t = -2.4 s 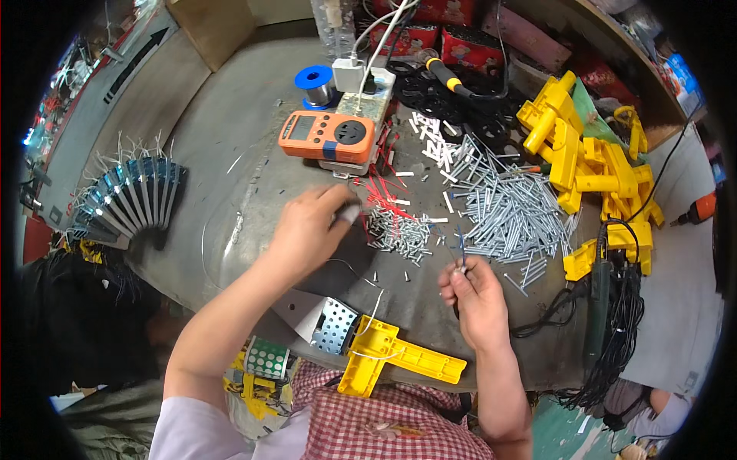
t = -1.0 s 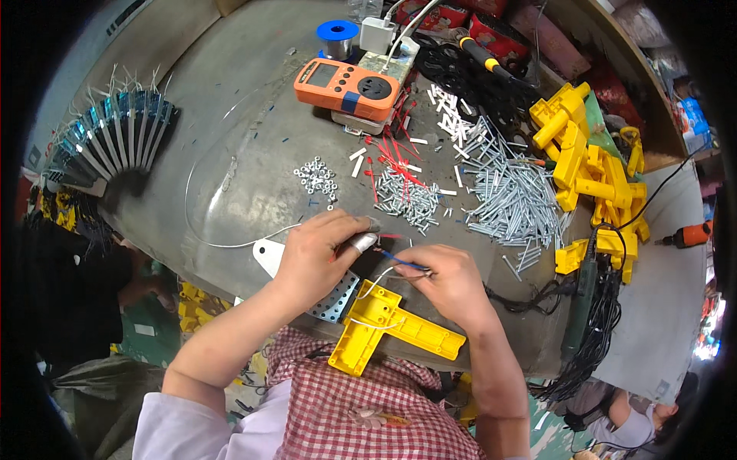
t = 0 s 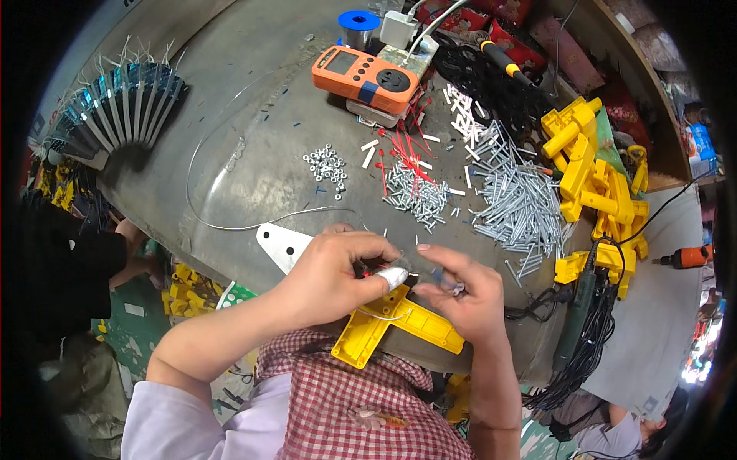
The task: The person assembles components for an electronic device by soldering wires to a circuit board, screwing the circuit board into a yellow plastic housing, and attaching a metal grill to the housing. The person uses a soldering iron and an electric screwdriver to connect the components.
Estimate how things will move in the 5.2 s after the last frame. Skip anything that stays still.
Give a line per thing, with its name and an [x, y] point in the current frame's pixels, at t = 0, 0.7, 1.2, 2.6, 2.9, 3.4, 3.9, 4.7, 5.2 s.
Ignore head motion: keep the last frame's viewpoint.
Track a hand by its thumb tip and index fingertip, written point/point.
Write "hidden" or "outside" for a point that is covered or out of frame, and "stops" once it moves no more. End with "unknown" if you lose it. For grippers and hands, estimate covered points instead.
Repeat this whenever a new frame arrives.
yellow housing with metal heating plate: [374, 320] [374, 320] [374, 320] [374, 320] [374, 320] [374, 320] [374, 320] [391, 307] [386, 330]
left hand: [388, 278]/[391, 261] [386, 256]/[382, 243] [376, 261]/[384, 242] [389, 269]/[398, 212] [386, 274]/[405, 244] [391, 264]/[392, 203] [385, 277]/[383, 218] [376, 279]/[395, 266] [390, 303]/[413, 276]
right hand: [419, 280]/[420, 263] [427, 262]/[426, 254] [414, 261]/[418, 246] [418, 264]/[418, 253] [415, 263]/[412, 260] [406, 273]/[411, 257] [409, 255]/[414, 247] [421, 314]/[422, 301] [421, 299]/[426, 293]

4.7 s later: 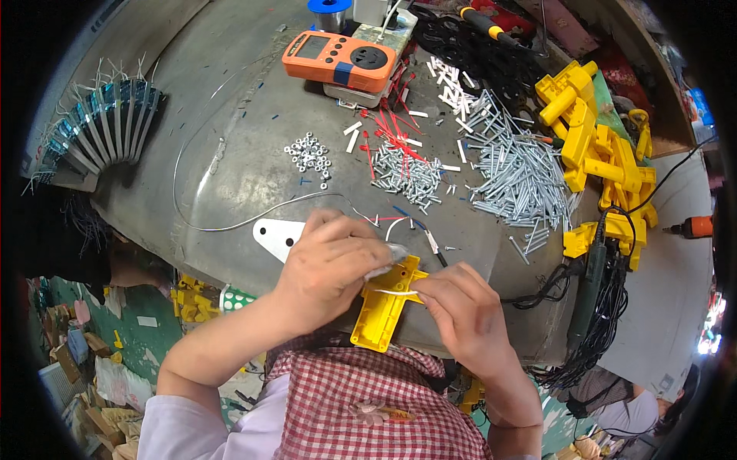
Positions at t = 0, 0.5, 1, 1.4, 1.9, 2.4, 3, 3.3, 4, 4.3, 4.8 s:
yellow housing with metal heating plate: [386, 299] [381, 324] [401, 292] [397, 294] [401, 274] [395, 292] [390, 287] stops
black power cord: [539, 296] [539, 296] [539, 296] [539, 296] [564, 282] [563, 289] [553, 298] [549, 299] stops
left hand: [370, 269]/[388, 254] [387, 293]/[407, 263] [393, 291]/[400, 274] [386, 287]/[392, 265] [387, 308]/[404, 289] [383, 275]/[388, 253] [380, 267]/[383, 245] [379, 269]/[381, 249] [380, 266]/[408, 233] [383, 265]/[384, 210] [385, 270]/[397, 233]
right hand: [421, 302]/[421, 289] [419, 287]/[424, 280] [445, 211]/[444, 197] [396, 232]/[406, 221] [432, 231]/[423, 219] [418, 235]/[422, 199] [417, 261]/[417, 248] [415, 263]/[418, 254] [423, 265]/[430, 254] [417, 260]/[422, 250] [411, 259]/[417, 242]

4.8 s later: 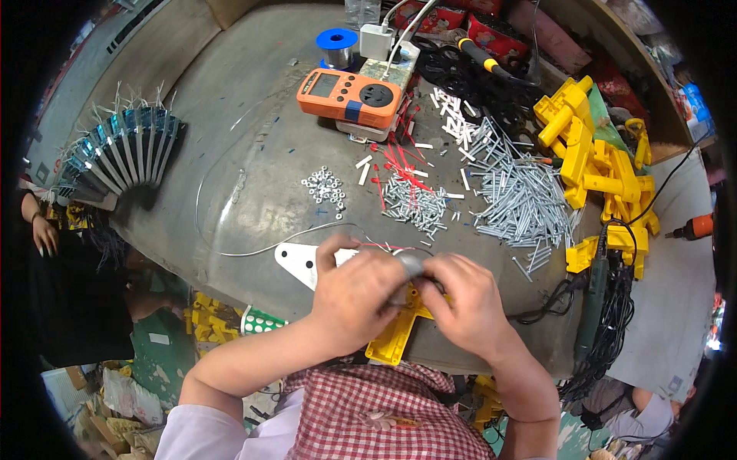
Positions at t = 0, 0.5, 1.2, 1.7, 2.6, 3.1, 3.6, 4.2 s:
black power cord: [545, 308] [552, 302] [565, 292] stops
black and yellow soldering iron: [478, 55] [478, 55] [544, 98] [507, 156] [503, 158] [500, 167] [502, 169] [561, 106]
strand of solder wire: [219, 253] [214, 254] [229, 239] [234, 231] [232, 231] [238, 232] [239, 234] [209, 231]
left hand: [398, 292]/[409, 258] [353, 238]/[360, 228] [378, 246]/[376, 229] [376, 231]/[387, 211] [381, 234]/[387, 218] [391, 262]/[395, 244] [389, 260]/[396, 241] [372, 265]/[364, 235]
right hand: [421, 281]/[426, 266] [429, 281]/[431, 271] [536, 96]/[541, 95] [513, 138]/[501, 150] [513, 140]/[501, 154] [511, 145]/[494, 151] [515, 145]/[498, 152] [554, 105]/[556, 102]

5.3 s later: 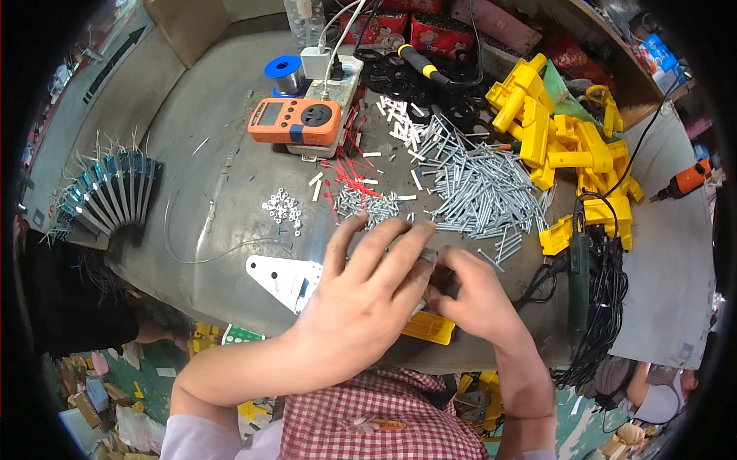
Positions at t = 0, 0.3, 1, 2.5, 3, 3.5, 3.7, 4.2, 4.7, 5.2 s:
yellow housing with metal heating plate: [420, 325] [420, 325] [362, 323] [369, 305] [370, 306] [372, 308] [373, 307] [373, 310] [369, 301] [369, 300]
black power cord: [534, 291] [538, 288] [511, 300] [517, 305] [518, 306] [518, 299] stops
small green and orange tool: hidden hidden hidden hidden hidden hidden hidden [513, 198] [492, 306] [477, 338]
left hand: [401, 299]/[415, 274] [360, 299]/[362, 265] [353, 299]/[367, 277] [368, 323]/[361, 307] [364, 327]/[362, 305] [356, 319]/[358, 314] [364, 320]/[374, 311] [363, 312]/[376, 285] [353, 352]/[373, 325] [360, 355]/[376, 326]
right hand: [429, 288]/[436, 269] [428, 295]/[431, 286] [391, 286]/[392, 276] [399, 315]/[396, 306] [395, 308]/[398, 302] [428, 237]/[430, 228] [514, 146]/[515, 144] [502, 201]/[511, 184] [486, 320]/[461, 320] [469, 306]/[424, 342]

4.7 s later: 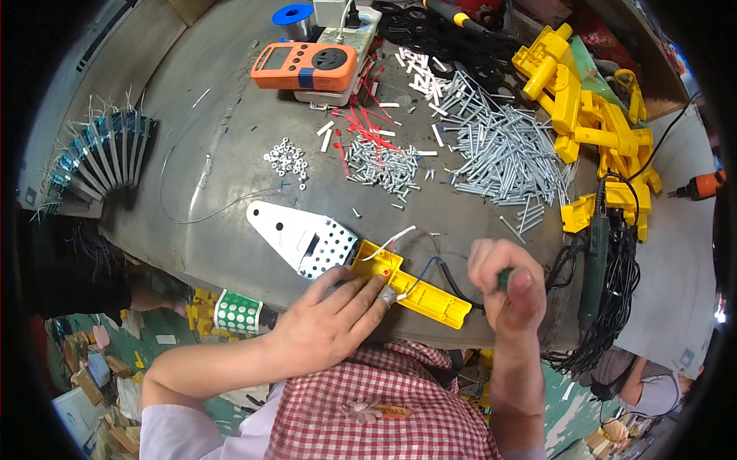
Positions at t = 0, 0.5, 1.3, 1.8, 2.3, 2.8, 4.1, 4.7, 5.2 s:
yellow housing with metal heating plate: [375, 267] [376, 265] [370, 255] [370, 255] [366, 256] [365, 264] [360, 253] [343, 256] [350, 256]
black power cord: [556, 276] [556, 276] [556, 276] [556, 276] [539, 293] [541, 275] [518, 283] [518, 283] [499, 237]
small green and orange tool: [504, 278] [488, 312] hidden hidden [491, 114] stops
left hand: [357, 322]/[380, 293] [365, 326]/[383, 294] [473, 352]/[476, 305] [453, 319]/[449, 256] [397, 292]/[412, 227] [359, 315]/[409, 283] [355, 325]/[360, 297] [342, 333]/[352, 303] [338, 335]/[351, 296]
right hand: [515, 295]/[482, 292] [505, 277]/[442, 316] [369, 282]/[370, 289] [377, 315]/[361, 308] [474, 331]/[484, 306] [482, 295]/[473, 268] [394, 289]/[373, 259] [394, 263]/[380, 245] [582, 206]/[577, 193]

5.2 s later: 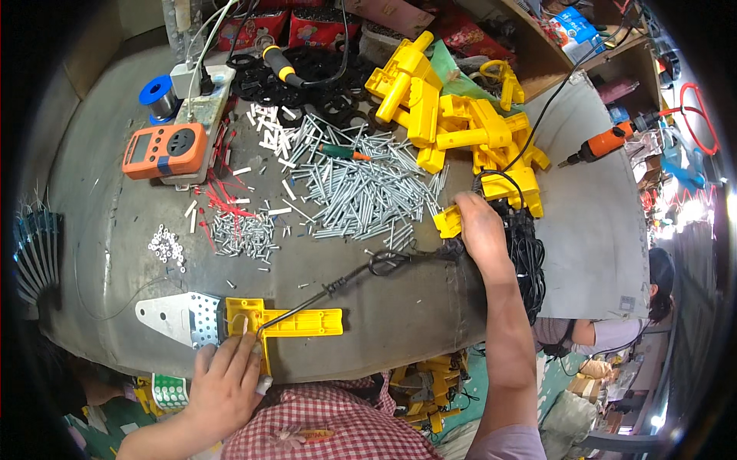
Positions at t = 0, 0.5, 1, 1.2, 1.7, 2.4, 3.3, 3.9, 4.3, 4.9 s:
yellow housing with metal heating plate: [244, 319] [247, 320] [241, 315] [248, 320] [250, 314] [255, 316] [234, 337] [238, 335] [221, 337] [221, 337]
black power cord: [382, 263] [415, 292] [403, 300] stops
yellow plastic housing cover: [484, 129] [484, 129] [484, 129] [485, 138] [353, 240] [380, 381] [263, 336] [266, 339] stops
small silver screw: hidden hidden hidden hidden [307, 282] [307, 282] [321, 278] [331, 275] [271, 268] [278, 398]
left hand: [258, 390]/[254, 355] [261, 386]/[257, 354] [255, 381]/[254, 350] [256, 385]/[257, 354] [262, 391]/[259, 352] [269, 392]/[263, 354] [264, 357]/[236, 295] [256, 347]/[239, 307] [231, 292]/[243, 276] [252, 413]/[250, 395]
right hand: [463, 211]/[456, 200] [372, 340]/[368, 315] [401, 238]/[400, 233] [487, 125]/[496, 119] [373, 237]/[345, 215] [355, 373]/[379, 325] [311, 335]/[302, 297] [340, 279]/[342, 266] [284, 268]/[283, 260] [287, 405]/[289, 389]

